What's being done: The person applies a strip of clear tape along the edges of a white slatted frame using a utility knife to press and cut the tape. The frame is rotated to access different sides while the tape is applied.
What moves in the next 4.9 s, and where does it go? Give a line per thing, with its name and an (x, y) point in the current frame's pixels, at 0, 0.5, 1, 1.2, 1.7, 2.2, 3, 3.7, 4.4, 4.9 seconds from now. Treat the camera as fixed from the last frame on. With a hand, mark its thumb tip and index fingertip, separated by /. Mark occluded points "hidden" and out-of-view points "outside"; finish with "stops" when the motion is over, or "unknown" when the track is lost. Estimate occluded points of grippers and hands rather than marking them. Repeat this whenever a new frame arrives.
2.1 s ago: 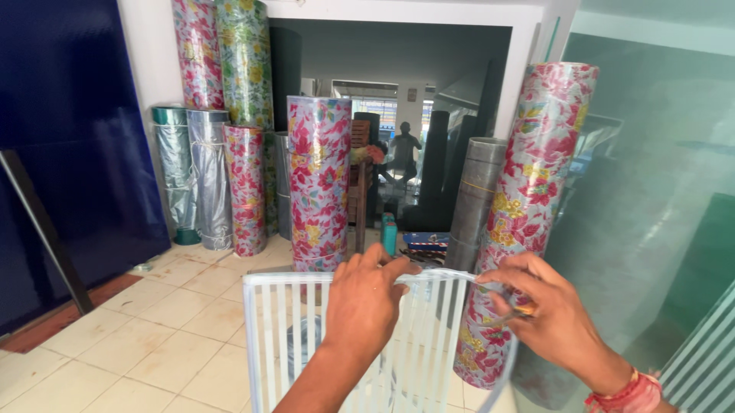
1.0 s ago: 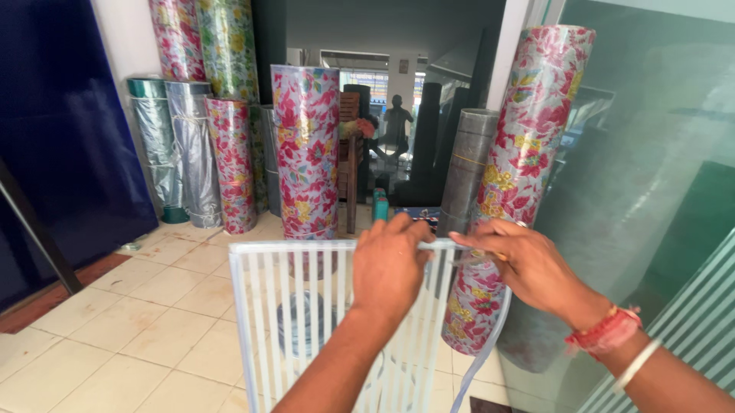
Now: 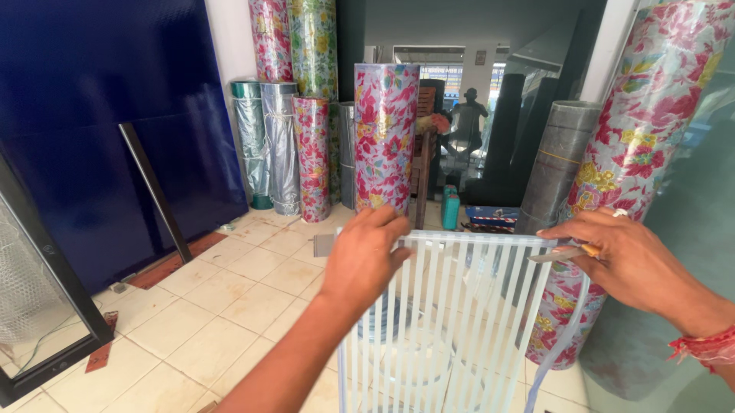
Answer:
white striped glass panel: (436, 333) (437, 347) (442, 355) (441, 356) (428, 357) (440, 343) (441, 342) (456, 350) (445, 344) (445, 338)
orange-handled utility knife: (582, 251) (579, 251) (584, 242) (581, 247) (593, 248) (614, 250) (581, 261) (576, 252) (549, 229) (601, 274)
clear edging tape strip: (582, 293) (577, 296) (574, 297) (589, 305) (616, 314) (573, 284) (571, 294) (573, 290) (559, 309) (568, 289)
left hand: (407, 251)/(400, 233) (487, 263)/(488, 241) (526, 268)/(521, 239) (525, 269)/(514, 239) (536, 259)/(528, 230) (535, 247)/(534, 240) (537, 244)/(536, 240) (542, 242)/(542, 235) (535, 237)/(533, 231) (536, 243)/(533, 235)
right hand: (563, 259)/(541, 229) (559, 261)/(541, 235) (552, 255)/(536, 244) (558, 252)/(540, 241) (570, 256)/(553, 247) (614, 276)/(604, 256) (605, 278)/(576, 247) (607, 266)/(565, 244) (569, 256)/(560, 250) (621, 280)/(606, 268)

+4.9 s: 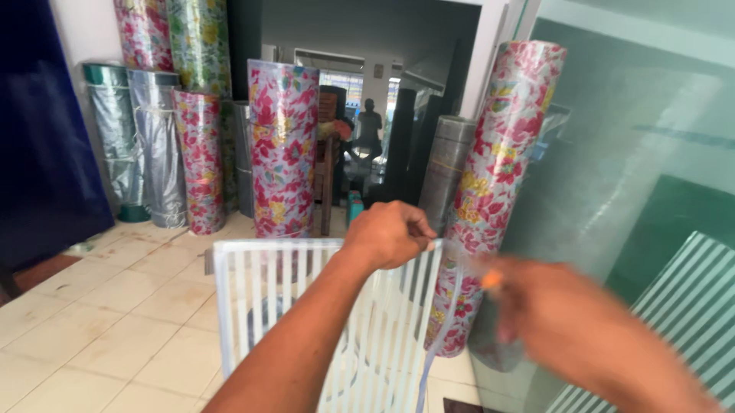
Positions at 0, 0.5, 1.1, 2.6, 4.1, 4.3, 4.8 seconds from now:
white striped glass panel: (350, 350) (339, 353) (339, 355) (351, 357) (290, 341) (285, 340) (350, 373)
orange-handled utility knife: (482, 272) (464, 246) (473, 232) (447, 244) (466, 243) (466, 254) (492, 285)
clear edging tape strip: (457, 287) (454, 289) (461, 282) (452, 326) (478, 297) (480, 306) (497, 346)
left hand: (430, 247)/(427, 239) (425, 252)/(422, 244) (427, 247)/(422, 241) (432, 244)/(434, 235) (425, 270)/(406, 250) (424, 275)/(406, 252) (440, 293)/(407, 264)
right hand: (497, 276)/(486, 265) (448, 266)/(447, 256) (465, 249)/(459, 240) (450, 261)/(440, 240) (450, 251)/(440, 243) (450, 259)/(440, 246) (469, 281)/(461, 268)

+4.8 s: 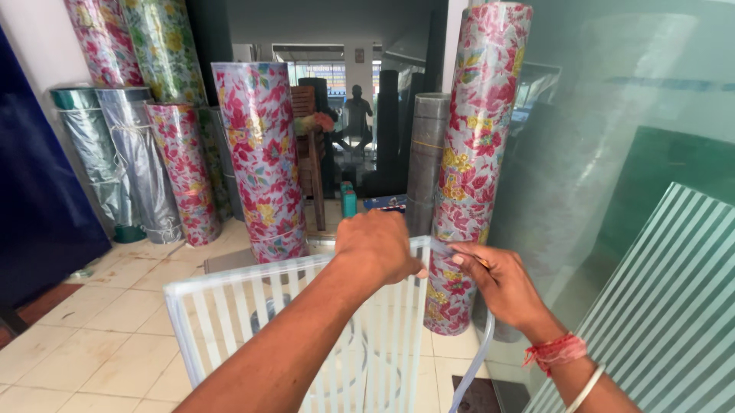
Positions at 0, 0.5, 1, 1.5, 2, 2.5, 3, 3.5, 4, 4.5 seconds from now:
white striped glass panel: (345, 367) (327, 378) (308, 397) (294, 401) (277, 366) outside outside outside outside outside
orange-handled utility knife: (480, 260) (430, 294) (417, 350) outside (408, 382) (368, 312) (356, 408) (354, 393) outside outside
clear edging tape strip: (489, 321) (428, 315) (406, 316) (402, 327) (373, 279) (216, 320) outside outside outside outside
left hand: (425, 277)/(391, 252) (396, 281)/(384, 244) (339, 301)/(334, 258) (275, 319)/(231, 282) (194, 264)/(143, 231) outside outside outside outside outside
right hand: (457, 259)/(448, 247) (417, 286)/(409, 273) (380, 363)/(386, 341) outside (376, 381)/(377, 384) (342, 341)/(352, 320) outside/(345, 405) outside/(346, 400) outside outside

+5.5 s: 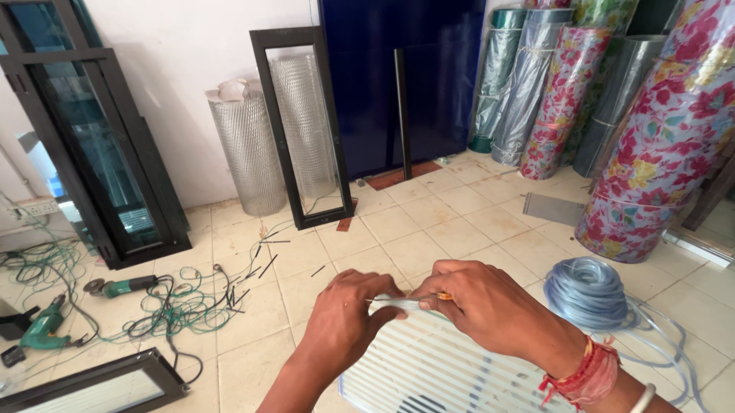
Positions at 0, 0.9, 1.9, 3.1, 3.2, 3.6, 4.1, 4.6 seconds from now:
white striped glass panel: (465, 379) (465, 304) (484, 362) (521, 373) (544, 379) (553, 384) (607, 412) outside
orange-handled utility knife: (438, 297) hidden (503, 333) (582, 367) (574, 344) (578, 350) (617, 373) (706, 399)
clear edging tape strip: (399, 304) (468, 293) (467, 317) (517, 334) (519, 331) (523, 341) (563, 361) (604, 376)
left hand: (401, 315)/(394, 299) (446, 312)/(432, 295) (456, 327)/(453, 309) (501, 346)/(495, 329) (500, 344)/(497, 328) (501, 349)/(499, 336) (534, 373)/(525, 352) (562, 387)/(554, 368)
right hand: (437, 307)/(420, 300) (484, 296)/(459, 278) (515, 334)/(479, 316) (592, 363)/(537, 337) (596, 354)/(544, 331) (596, 365)/(536, 341) (606, 386)/(563, 348) (689, 406)/(627, 370)

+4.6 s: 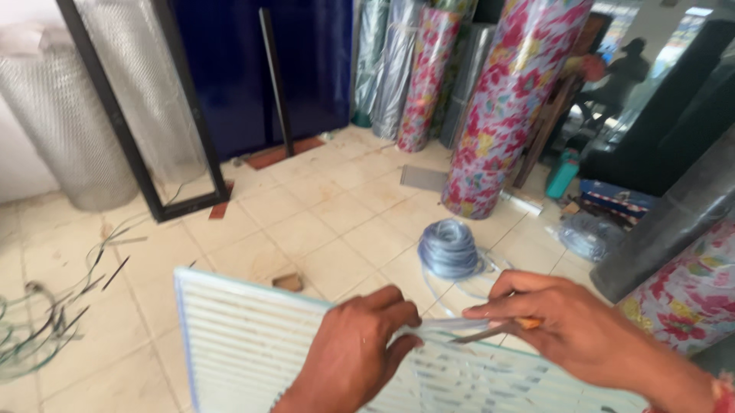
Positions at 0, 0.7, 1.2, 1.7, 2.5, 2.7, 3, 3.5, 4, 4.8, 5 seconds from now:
white striped glass panel: (471, 384) (478, 389) (483, 383) (491, 371) (497, 379) (493, 380) (502, 383) (501, 386) (502, 394) (492, 408) (476, 400)
orange-handled utility knife: (514, 326) (499, 370) (494, 355) (534, 302) (535, 322) (537, 326) (593, 328) (602, 331) (594, 334) (652, 371) (654, 368)
clear edging tape strip: (448, 325) (436, 333) (451, 322) (463, 306) (477, 315) (484, 320) (523, 325) (529, 326) (537, 331) (539, 343) (529, 337)
left hand: (416, 343)/(409, 328) (409, 345)/(412, 327) (438, 346)/(440, 325) (432, 323)/(441, 304) (435, 325)/(450, 309) (462, 331)/(471, 314) (479, 337)/(485, 321) (495, 340)/(501, 322) (491, 338)/(521, 324) (454, 351)/(457, 321) (427, 333)/(404, 312)
right hand: (505, 334)/(465, 315) (512, 350)/(454, 327) (515, 352)/(461, 321) (527, 311)/(491, 289) (535, 329)/(494, 308) (537, 335)/(494, 312) (564, 336)/(537, 307) (592, 339)/(551, 318) (599, 343)/(545, 319) (621, 402)/(620, 348) (633, 401)/(639, 361)

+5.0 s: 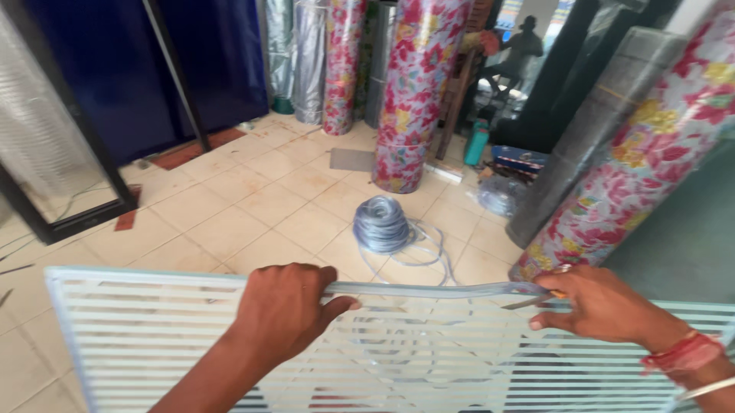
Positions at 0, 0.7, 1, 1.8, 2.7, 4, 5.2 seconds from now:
white striped glass panel: (408, 356) (363, 344) (343, 370) (338, 343) (347, 334) (280, 338) (300, 349)
orange-handled utility knife: (548, 296) (492, 288) (451, 304) (424, 249) (436, 284) (530, 252) (518, 279)
clear edging tape strip: (448, 290) (398, 278) (382, 298) (380, 266) (401, 271) (451, 274) (460, 286)
left hand: (354, 304)/(331, 289) (235, 286)/(203, 276) (220, 312)/(208, 290) (359, 286)/(356, 271) (372, 283)/(383, 266) (395, 302)/(398, 286) (436, 304)/(438, 289)
right hand: (534, 326)/(538, 293) (473, 317)/(480, 277) (433, 335)/(436, 294) (404, 283)/(407, 251) (445, 277)/(412, 267) (508, 274)/(496, 255) (521, 287)/(468, 275)

